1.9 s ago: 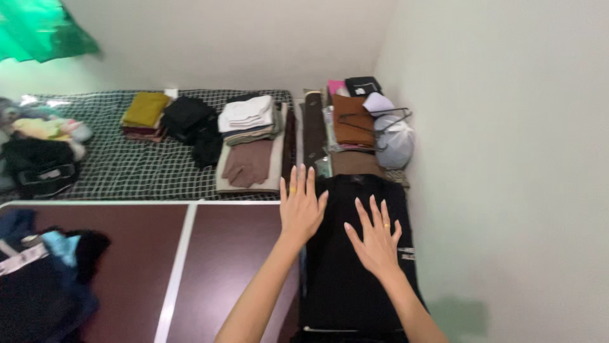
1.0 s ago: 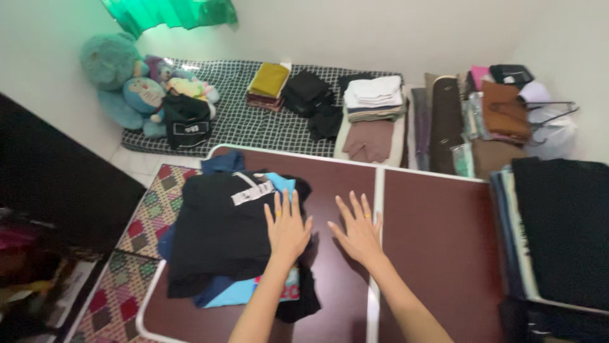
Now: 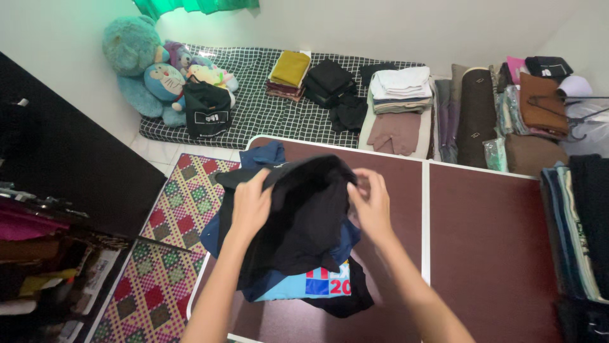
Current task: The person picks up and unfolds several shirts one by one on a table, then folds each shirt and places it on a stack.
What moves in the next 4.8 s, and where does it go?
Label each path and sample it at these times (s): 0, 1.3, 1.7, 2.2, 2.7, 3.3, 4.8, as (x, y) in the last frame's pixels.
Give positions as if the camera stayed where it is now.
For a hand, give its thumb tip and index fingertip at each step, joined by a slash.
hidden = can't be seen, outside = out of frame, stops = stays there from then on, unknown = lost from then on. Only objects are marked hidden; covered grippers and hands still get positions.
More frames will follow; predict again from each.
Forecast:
black Levi Ackerman graphic T-shirt: (297, 217) (465, 174) (437, 200) (434, 217) (410, 184) (459, 169) (414, 205)
left hand: (271, 181)/(273, 174) (353, 45)/(353, 67) (335, 144)/(342, 160) (410, 141)/(424, 154) (342, 69)/(361, 74) (300, 70)/(309, 75) (316, 188)/(307, 181)
right hand: (351, 185)/(355, 174) outside (586, 178)/outside (360, 245)/(412, 245) (419, 246)/(423, 241) outside (506, 255)/(523, 252)

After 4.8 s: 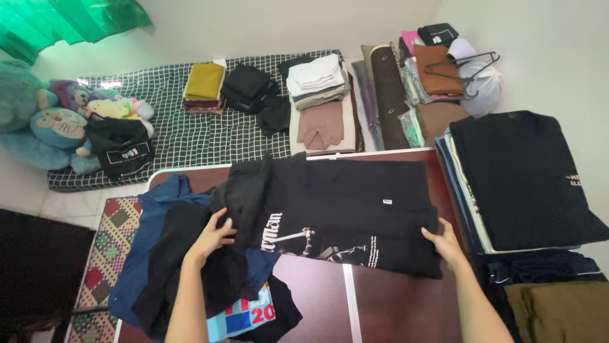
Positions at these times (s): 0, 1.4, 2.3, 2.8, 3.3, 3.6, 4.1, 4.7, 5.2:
black Levi Ackerman graphic T-shirt: (328, 212) (320, 224) (325, 231) (324, 234) (336, 236) (333, 237) (339, 232) stops
left hand: (231, 220)/(225, 213) (199, 282)/(191, 280) (204, 284)/(207, 267) (201, 294)/(196, 273) (222, 312)/(210, 305) (216, 272)/(211, 271) (267, 218)/(252, 203) (245, 274)/(253, 268) (267, 269)/(262, 245)
right hand: (424, 231)/(438, 223) (450, 277)/(434, 264) (445, 294)/(446, 267) (448, 308)/(447, 277) (462, 296)/(459, 265) (443, 271)/(443, 250) (314, 225)/(324, 215) (330, 262)/(322, 257) (320, 259)/(323, 241)

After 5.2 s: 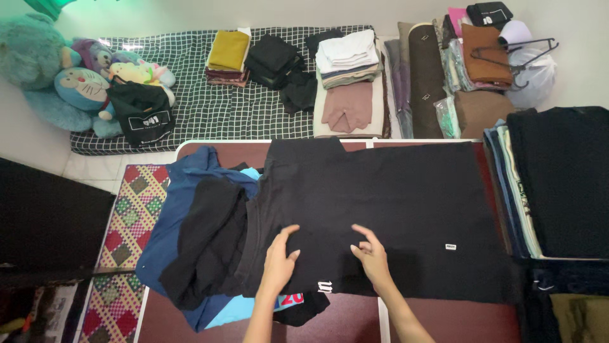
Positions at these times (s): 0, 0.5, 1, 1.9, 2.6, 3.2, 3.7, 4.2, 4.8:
black Levi Ackerman graphic T-shirt: (373, 221) (375, 220) (377, 221) (371, 223) (361, 219) (367, 211) (370, 207) (368, 232) (363, 247)
left hand: (299, 252)/(295, 227) (285, 246)/(274, 224) (274, 248)/(265, 231) (230, 276)/(239, 251) (285, 239)/(278, 218) (282, 156)/(262, 149) (280, 134)/(274, 133) (256, 220)/(252, 191) (246, 241)/(254, 237)
right hand: (352, 247)/(356, 228) (366, 247)/(371, 229) (437, 266)/(444, 255) (475, 285)/(483, 259) (478, 247)/(477, 232) (454, 161)/(472, 143) (456, 152)/(468, 143) (495, 229)/(495, 221) (495, 259)/(488, 252)

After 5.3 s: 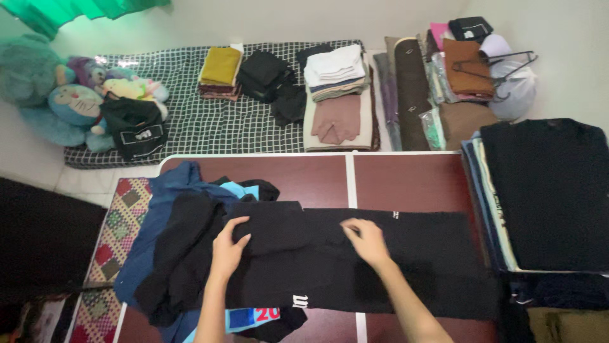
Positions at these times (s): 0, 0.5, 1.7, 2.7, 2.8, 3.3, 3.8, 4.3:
left hand: (250, 235)/(246, 217) (255, 255)/(258, 244) (256, 271)/(253, 265) (237, 195)/(241, 189) (225, 201)/(234, 194) (281, 225)/(266, 202) (295, 226)/(281, 204) (360, 269)/(355, 239)
right hand: (346, 230)/(346, 226) (305, 232)/(299, 223) (362, 273)/(362, 264) (443, 250)/(453, 228) (443, 249)/(453, 226) (441, 250)/(450, 226) (457, 265)/(482, 254) (459, 271)/(495, 274)

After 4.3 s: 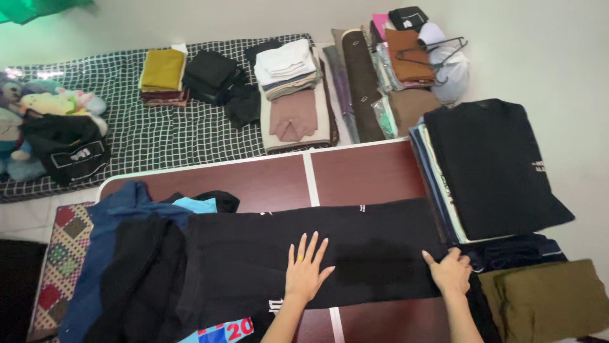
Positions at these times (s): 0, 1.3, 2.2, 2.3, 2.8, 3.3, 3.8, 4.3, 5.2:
black Levi Ackerman graphic T-shirt: (319, 259) (336, 254) (340, 255) (340, 257) (333, 257) (325, 225) (331, 231) (331, 235) (341, 236)
left hand: (333, 267)/(325, 239) (346, 262)/(336, 233) (303, 240)/(288, 204) (299, 241)/(308, 212) (267, 240)/(276, 224) (283, 289)/(288, 271) (288, 301)/(303, 278) (288, 296)/(295, 284) (297, 248)/(283, 240)
right hand: (424, 254)/(455, 251) (453, 242)/(446, 219) (306, 296)/(291, 259) (307, 299)/(290, 268) (284, 327)/(273, 300) (369, 294)/(357, 278) (386, 283)/(381, 266) (391, 281)/(386, 268) (387, 237)/(394, 228)

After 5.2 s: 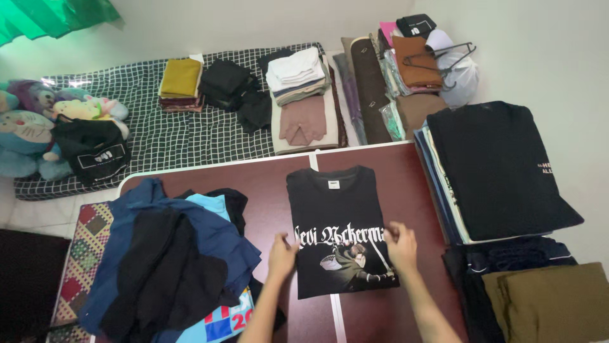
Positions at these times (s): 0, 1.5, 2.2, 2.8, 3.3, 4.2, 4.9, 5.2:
black Levi Ackerman graphic T-shirt: (341, 232) (339, 236) (339, 241) (339, 229) (339, 239) (381, 265) (538, 126) (501, 167)
left hand: (298, 243)/(285, 235) (305, 240)/(284, 222) (286, 184)/(282, 189) (318, 188)/(301, 175) (308, 250)/(289, 232) (325, 258)/(315, 234) (495, 138)/(464, 97) (479, 181)/(457, 152)
right hand: (385, 232)/(393, 224) (338, 242)/(334, 234) (305, 308)/(296, 295) (375, 240)/(379, 228) (371, 232)/(382, 228) (418, 243)/(406, 220) (591, 111)/(585, 83) (538, 166)/(531, 143)

